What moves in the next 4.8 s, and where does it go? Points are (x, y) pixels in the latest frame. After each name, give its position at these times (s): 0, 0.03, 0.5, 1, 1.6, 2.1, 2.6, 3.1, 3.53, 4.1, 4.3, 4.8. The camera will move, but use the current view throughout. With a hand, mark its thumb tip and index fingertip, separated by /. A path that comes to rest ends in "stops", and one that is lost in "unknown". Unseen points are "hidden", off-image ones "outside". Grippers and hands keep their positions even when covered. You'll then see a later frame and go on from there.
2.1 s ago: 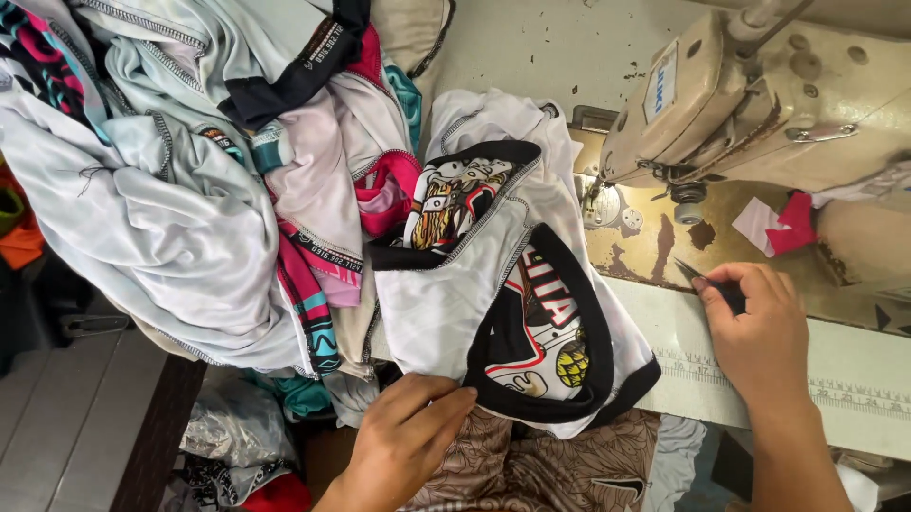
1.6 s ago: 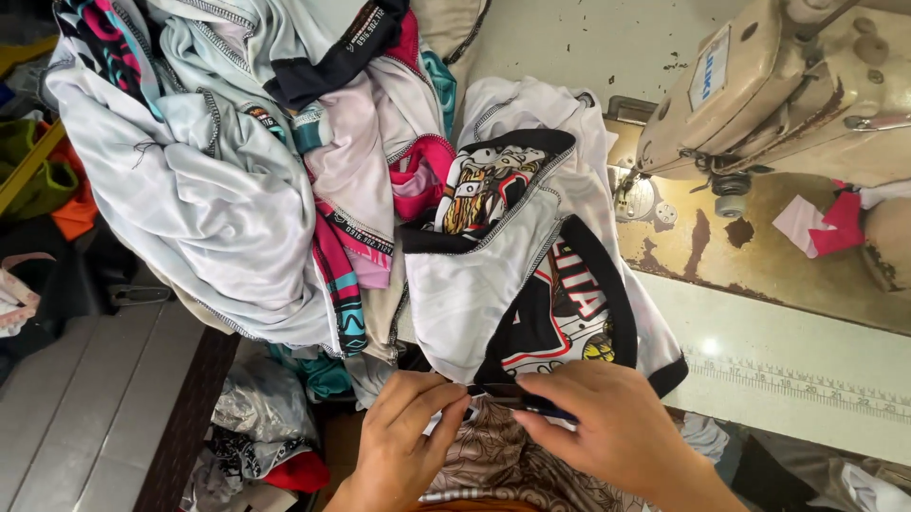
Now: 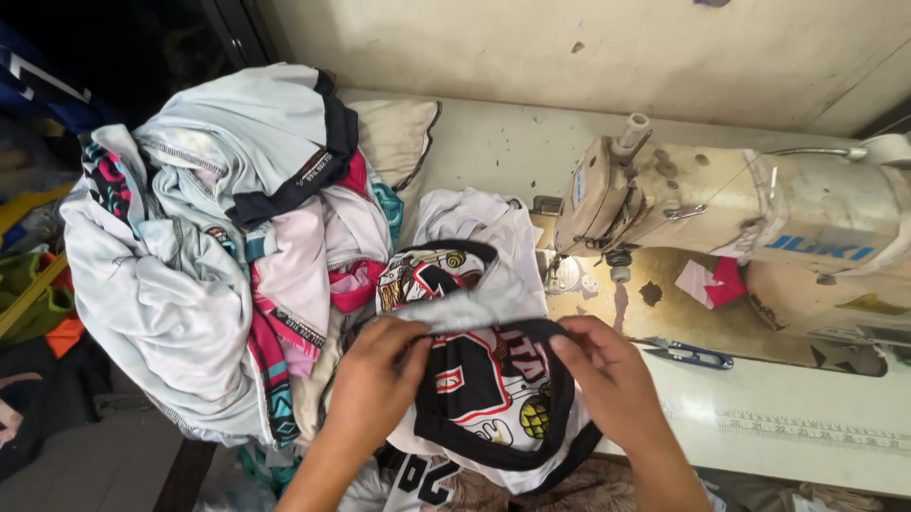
white printed jersey with black trim: (481, 334) (483, 338) (482, 364) (236, 284) (413, 306) (392, 300) (406, 294) (432, 278) (432, 274) (430, 276) (427, 284) (428, 287)
left hand: (428, 350)/(429, 334) (421, 346)/(428, 338) (403, 398)/(423, 376) (234, 126)/(220, 96) (548, 277)/(548, 252) (493, 319)/(510, 267) (528, 297)/(540, 263) (540, 265)/(548, 251) (539, 263)/(553, 246) (552, 275)/(547, 250) (560, 288)/(548, 252) (561, 292)/(548, 253)
right hand: (560, 346)/(552, 331) (569, 349)/(560, 334) (583, 393)/(564, 373) (354, 289)/(336, 257) (549, 366)/(537, 334) (500, 366)/(501, 324) (540, 361)/(542, 313) (560, 329)/(557, 289) (558, 327)/(554, 289) (561, 328)/(554, 298) (657, 343)/(657, 322) (847, 363)/(859, 342)

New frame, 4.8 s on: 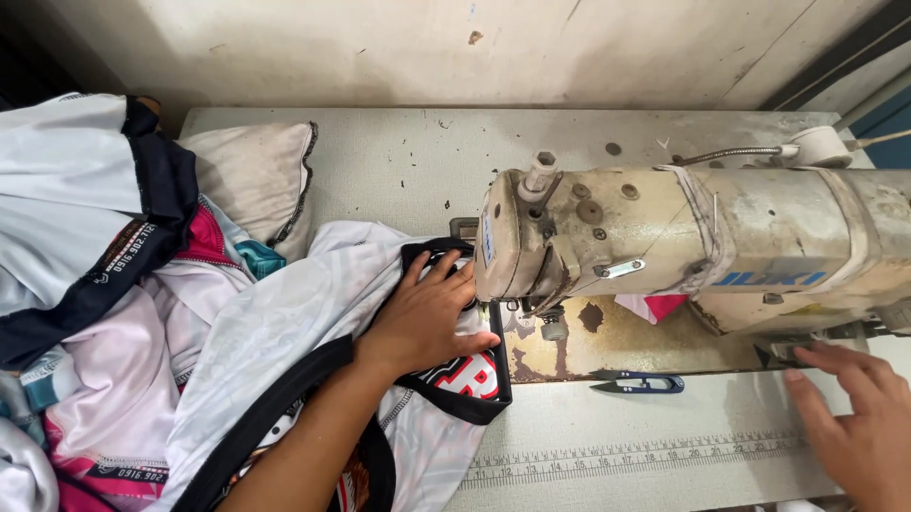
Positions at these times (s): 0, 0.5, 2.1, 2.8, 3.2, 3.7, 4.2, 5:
white printed jersey with black trim: (335, 363) (331, 357) (341, 361) (363, 419) (340, 417) (343, 397) (351, 361) (349, 280)
left hand: (494, 344)/(475, 292) (488, 342)/(481, 286) (482, 351)/(476, 306) (376, 423)/(377, 403) (532, 468)/(523, 460) (493, 415)/(490, 377) (485, 367)/(479, 323) (466, 290)/(474, 267)
right hand: (796, 376)/(806, 352) (833, 470)/(822, 446) (538, 303)/(544, 299) outside (534, 510)/(527, 508) outside/(531, 511) (529, 464)/(511, 455) (501, 365)/(488, 354)

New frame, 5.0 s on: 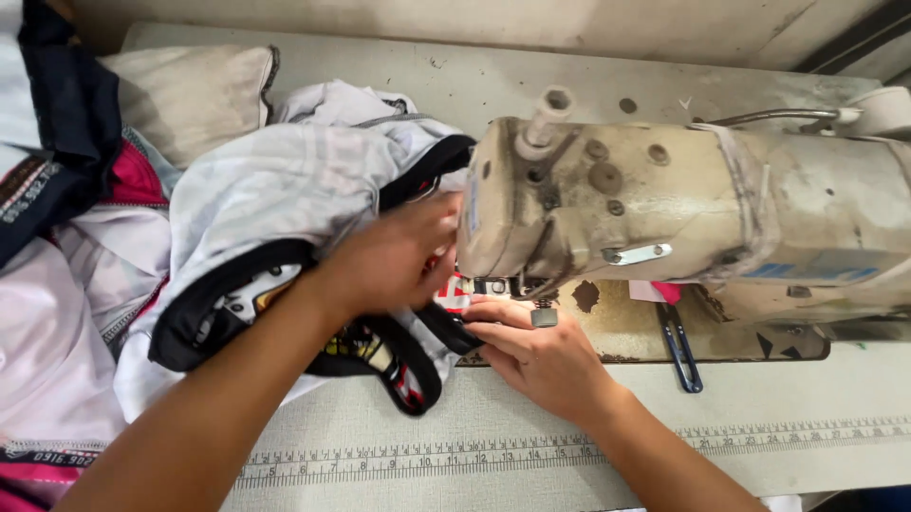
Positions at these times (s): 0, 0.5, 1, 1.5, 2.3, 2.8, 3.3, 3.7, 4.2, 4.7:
white printed jersey with black trim: (306, 235) (327, 338) (327, 350) (328, 325) (334, 266) (325, 274) (336, 243) (351, 199) (364, 275) (345, 304)
left hand: (445, 251)/(456, 226) outside (483, 394)/(483, 341) (462, 391)/(460, 340) (464, 318)/(461, 297) (452, 352)/(459, 330) (448, 306)/(450, 294) (437, 273)/(435, 251) outside/(483, 474) (310, 473)/(351, 446)
right hand: (479, 339)/(466, 325) (486, 434)/(478, 432) (527, 475)/(518, 467) (512, 482)/(504, 481) (484, 392)/(477, 383) (493, 427)/(484, 415) (482, 373)/(472, 366) (479, 325)/(466, 314) (488, 399)/(487, 393) (495, 464)/(481, 447)

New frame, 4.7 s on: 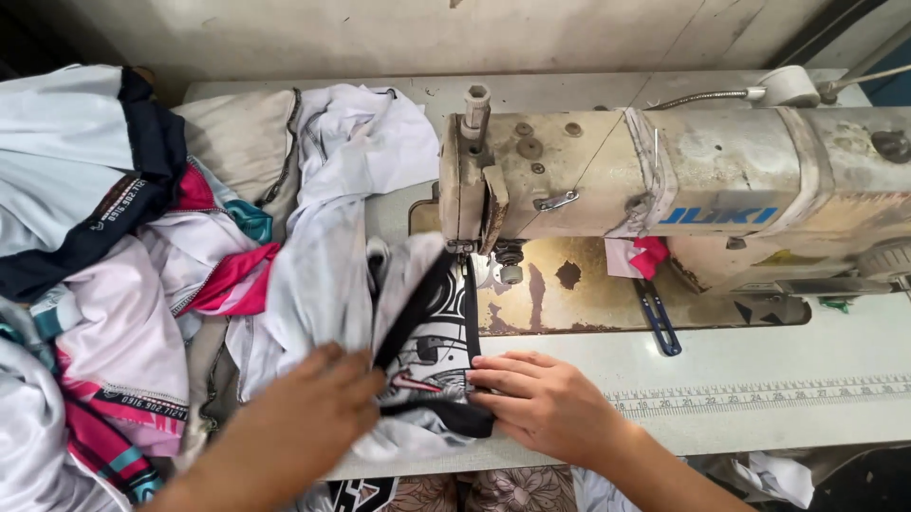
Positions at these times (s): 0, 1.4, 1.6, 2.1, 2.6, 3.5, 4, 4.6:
white printed jersey with black trim: (356, 284) (361, 221) (364, 207) (371, 250) (361, 237) (363, 214) (362, 210) (360, 206)
left hand: (331, 428)/(365, 406) (449, 275)/(454, 234) (446, 255)/(456, 216) (472, 383)/(435, 393) (447, 334)/(457, 310) (441, 300)/(447, 280) (441, 300)/(445, 283) (439, 291)/(445, 276)
right hand: (485, 414)/(472, 400) (481, 334)/(470, 317) (480, 317)/(463, 288) (472, 316)/(458, 304) (492, 350)/(474, 334) (503, 326)/(478, 294) (501, 323)/(477, 292) (491, 311)/(472, 277)

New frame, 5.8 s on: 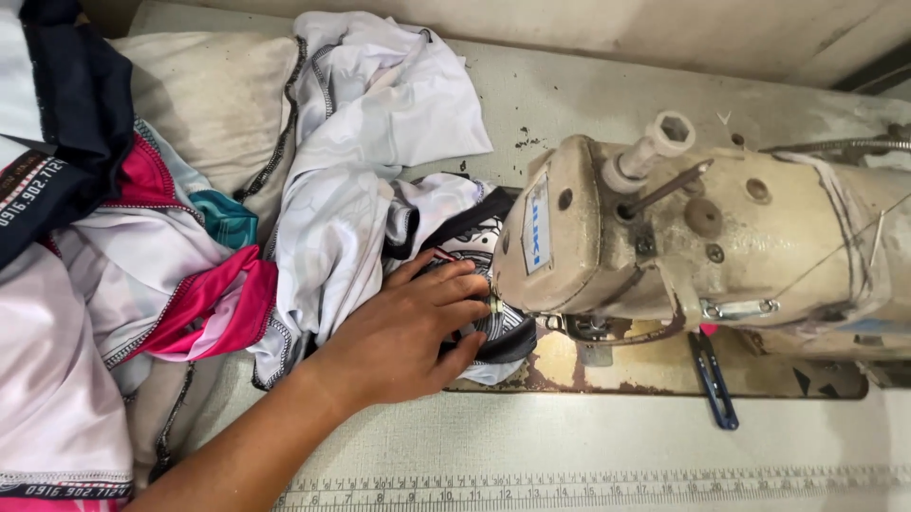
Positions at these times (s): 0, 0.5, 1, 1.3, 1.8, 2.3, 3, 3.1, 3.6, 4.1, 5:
white printed jersey with black trim: (377, 206) (378, 210) (383, 227) (402, 218) (418, 186) (415, 187) (404, 173) (407, 175) (407, 279) (410, 294) (401, 207)
left hand: (481, 338)/(483, 321) (483, 341)/(483, 321) (462, 362)/(459, 326) (407, 372)/(350, 282) (511, 392)/(509, 344) (500, 379)/(482, 347) (454, 261)/(432, 223) (426, 250)/(391, 210) outside (497, 420)/(500, 364) (487, 307)/(493, 258)

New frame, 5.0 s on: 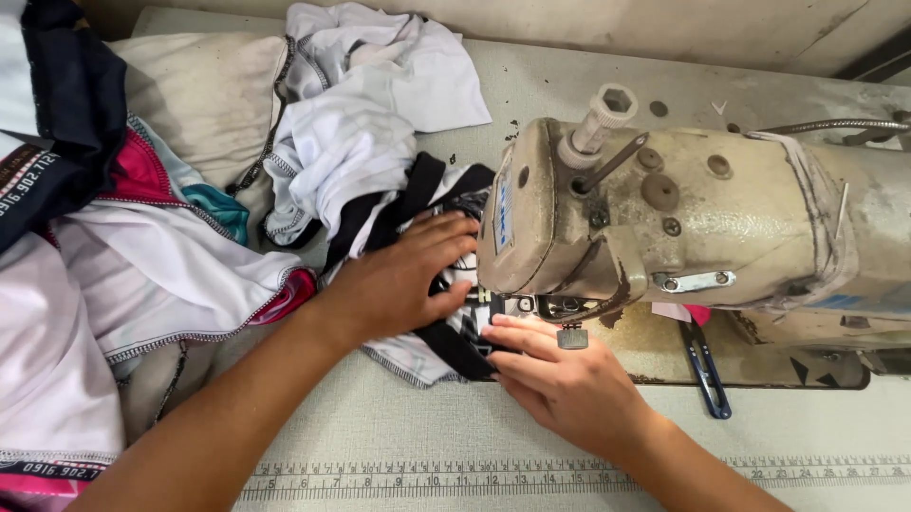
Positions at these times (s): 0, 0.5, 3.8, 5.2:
white printed jersey with black trim: (384, 192) (378, 252) (285, 264) (301, 337)
left hand: (470, 290)/(478, 242) outside (368, 362)/(355, 305) (406, 487)/(398, 395)
right hand: (499, 373)/(491, 366) (496, 377)/(480, 363) (814, 511)/(794, 420) (585, 308)/(583, 298)

